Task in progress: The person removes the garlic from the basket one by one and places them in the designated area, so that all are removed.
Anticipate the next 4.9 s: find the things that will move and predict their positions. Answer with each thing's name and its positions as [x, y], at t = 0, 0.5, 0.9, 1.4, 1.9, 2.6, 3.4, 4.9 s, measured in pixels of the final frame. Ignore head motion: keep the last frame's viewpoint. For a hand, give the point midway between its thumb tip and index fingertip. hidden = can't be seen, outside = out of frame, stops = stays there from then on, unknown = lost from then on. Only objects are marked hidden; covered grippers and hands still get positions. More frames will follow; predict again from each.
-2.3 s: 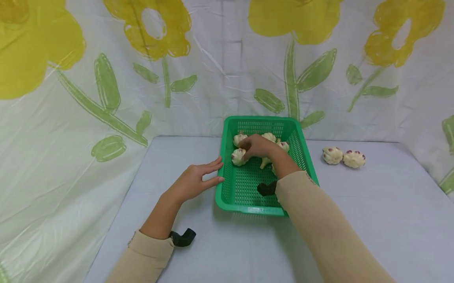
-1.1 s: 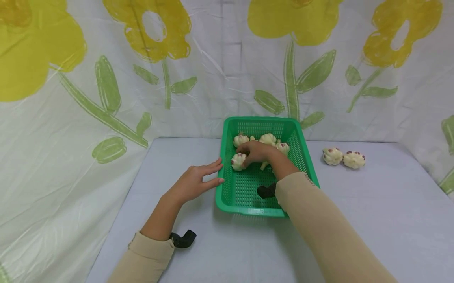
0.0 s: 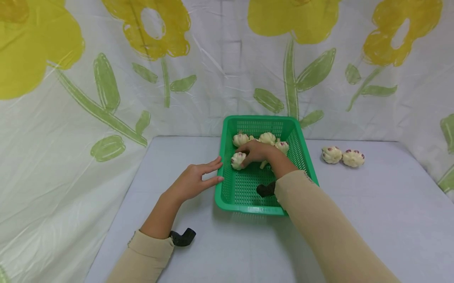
white garlic bulb with purple tips: [238, 160] [239, 158] [240, 148] [241, 138] [240, 130] [242, 126] [242, 126] [307, 108]
right hand: [235, 159] [236, 156] [237, 146] [238, 136] [239, 128] [240, 123] [240, 124] [306, 106]

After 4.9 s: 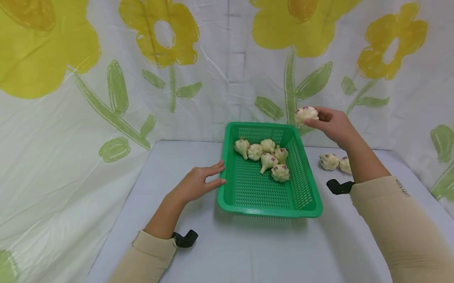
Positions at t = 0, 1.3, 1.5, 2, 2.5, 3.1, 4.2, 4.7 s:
white garlic bulb with purple tips: [306, 116] [379, 165] [377, 169] [374, 171] [371, 172] [370, 172] hidden [369, 172]
right hand: [305, 114] [380, 164] [379, 168] unknown

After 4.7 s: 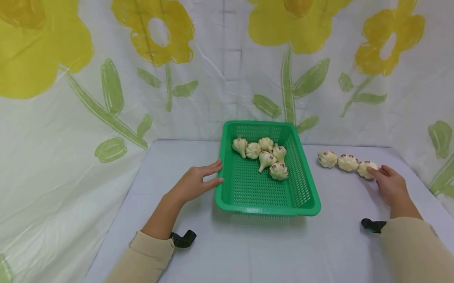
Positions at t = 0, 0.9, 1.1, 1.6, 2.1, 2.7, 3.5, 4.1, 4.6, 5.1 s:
right hand: [375, 166] [347, 126] [326, 120] [283, 115] [261, 126] [261, 143] [259, 152] [259, 153] [258, 156] [257, 160]

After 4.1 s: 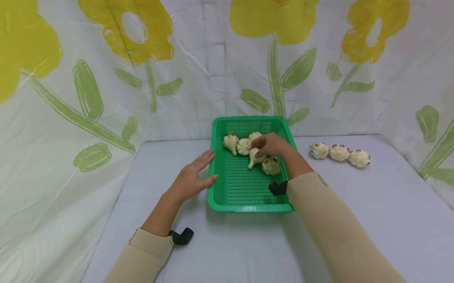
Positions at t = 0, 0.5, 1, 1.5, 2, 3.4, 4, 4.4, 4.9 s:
long-stemmed white garlic bulb: [256, 156] [254, 157] [253, 159] [253, 160] [250, 154] [252, 135] [253, 129] stops
right hand: [251, 150] [250, 152] [249, 156] [250, 160] [248, 153] [247, 135] [248, 129] [248, 128] [249, 125]

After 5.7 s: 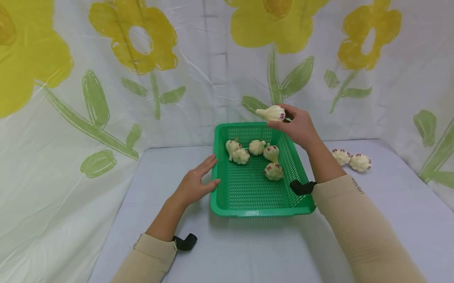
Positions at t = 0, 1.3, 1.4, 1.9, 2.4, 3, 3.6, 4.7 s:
long-stemmed white garlic bulb: [274, 114] [329, 155] [330, 159] [329, 165] [321, 167] stops
right hand: [269, 114] [326, 153] [326, 157] [325, 164] [324, 166] [323, 164] [323, 162] [321, 167]

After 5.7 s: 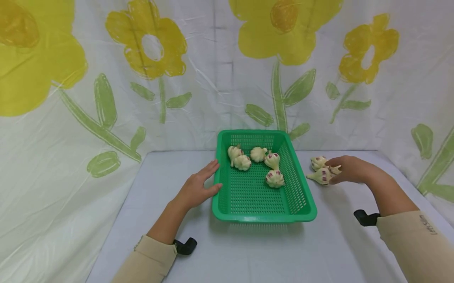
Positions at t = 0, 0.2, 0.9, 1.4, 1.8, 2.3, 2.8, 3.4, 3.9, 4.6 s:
white garlic bulb with purple tips: [275, 178] [275, 178] [275, 178] [275, 178] [275, 178] [264, 179] [259, 177] stops
right hand: [323, 174] [324, 171] [278, 150] [258, 160] [256, 168] [256, 175] [255, 177] [253, 177] stops

